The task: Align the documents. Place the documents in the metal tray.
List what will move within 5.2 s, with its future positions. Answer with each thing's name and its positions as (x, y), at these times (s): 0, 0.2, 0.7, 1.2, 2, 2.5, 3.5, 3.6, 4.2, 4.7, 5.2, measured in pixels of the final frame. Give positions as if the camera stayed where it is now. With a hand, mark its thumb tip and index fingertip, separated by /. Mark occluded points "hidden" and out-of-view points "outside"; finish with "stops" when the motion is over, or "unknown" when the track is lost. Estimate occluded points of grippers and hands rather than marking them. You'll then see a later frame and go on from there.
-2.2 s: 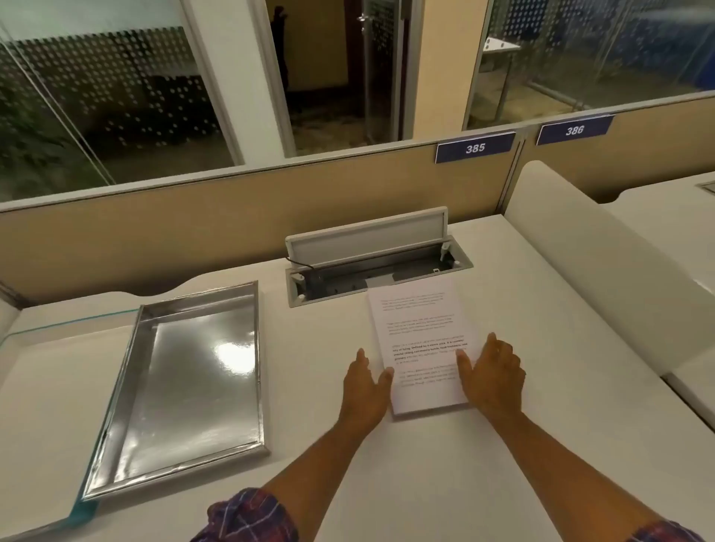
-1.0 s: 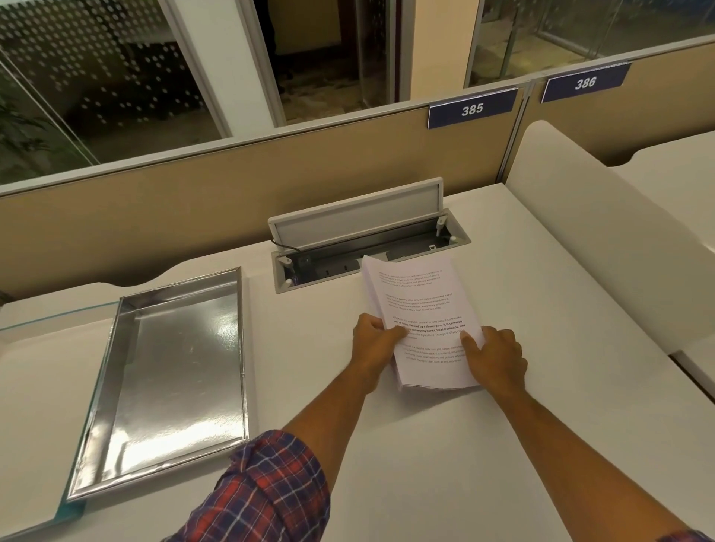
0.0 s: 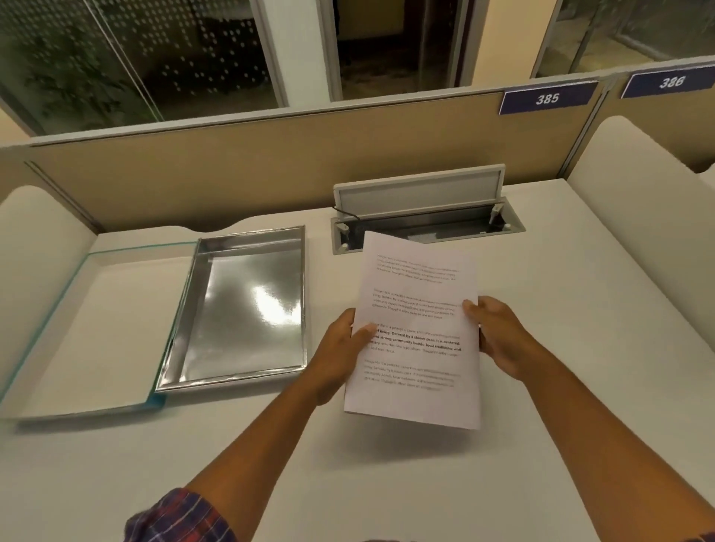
stack of printed white papers: (416, 330) (357, 346) (275, 375) (259, 385) (273, 356) (237, 301) stops
left hand: (373, 323)/(375, 313) (304, 353)/(314, 339) (226, 402)/(227, 375) (206, 390)/(199, 354) (219, 389)/(225, 369) (188, 314)/(195, 313) (218, 329)/(204, 305) (225, 344)/(209, 312) (219, 372)/(220, 334) (209, 365)/(219, 331) (184, 355)/(166, 323)
right hand: (465, 302)/(453, 305) (412, 315)/(411, 312) (331, 378)/(325, 363) (324, 376)/(317, 344) (326, 376)/(325, 363) (274, 292)/(279, 295) (250, 307)/(284, 284) (243, 320)/(272, 293) (245, 385)/(258, 338) (250, 379)/(257, 339) (250, 378)/(257, 340)

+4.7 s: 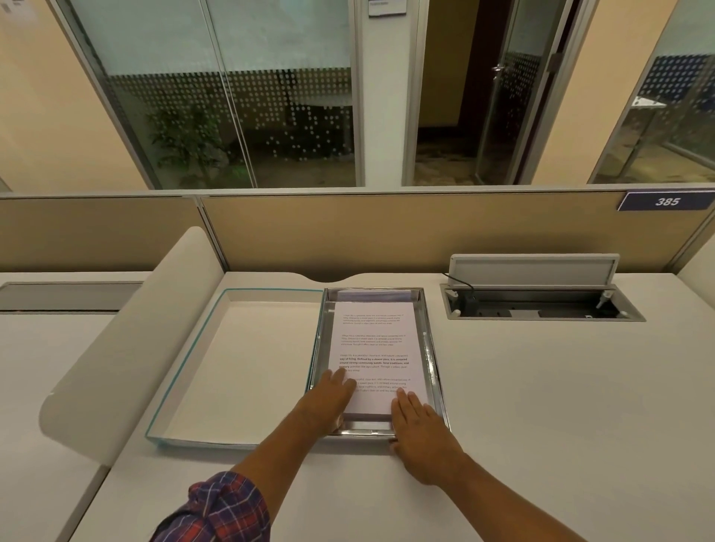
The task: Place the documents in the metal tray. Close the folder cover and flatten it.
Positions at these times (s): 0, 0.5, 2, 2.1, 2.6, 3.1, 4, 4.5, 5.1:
teal and white folder cover: (248, 362) (248, 362) (287, 320) (313, 310) (364, 342) (370, 346) (373, 350) (374, 354) (371, 361)
left hand: (341, 415)/(352, 380) (336, 400)/(316, 366) (298, 405)/(256, 368) (322, 403)/(287, 363) (383, 439)/(397, 382) (380, 466)/(404, 406) (337, 352)/(318, 353) (331, 361)/(313, 362) (365, 327)/(345, 307)
right hand: (392, 436)/(395, 395) (391, 436)/(395, 396) (385, 423)/(398, 392) (386, 413)/(398, 388) (461, 364)/(447, 363) (438, 393)/(444, 394) (398, 366)/(420, 342) (397, 380)/(420, 354) (386, 370)/(405, 342)

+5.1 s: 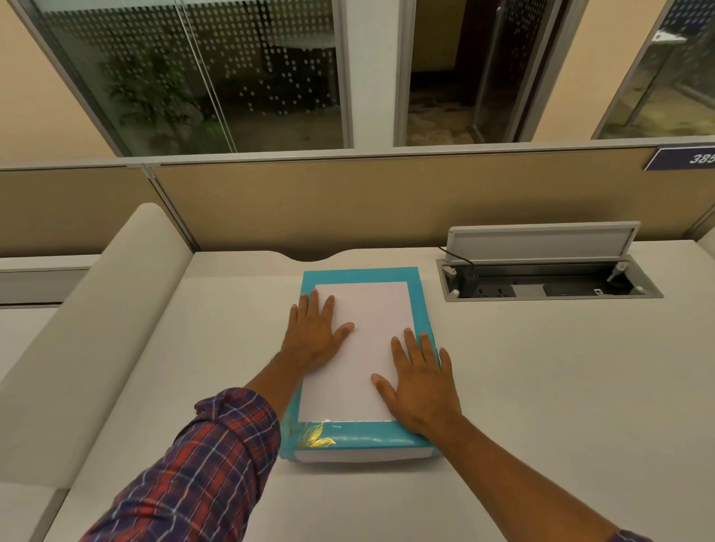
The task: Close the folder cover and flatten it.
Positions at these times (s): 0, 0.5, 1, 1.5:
left hand: (351, 320)/(328, 294) (352, 317)/(331, 292) (351, 336)/(331, 306) (352, 336)/(332, 307)
right hand: (375, 372)/(397, 336) (375, 370)/(395, 337) (381, 333)/(401, 305) (384, 337)/(405, 305)

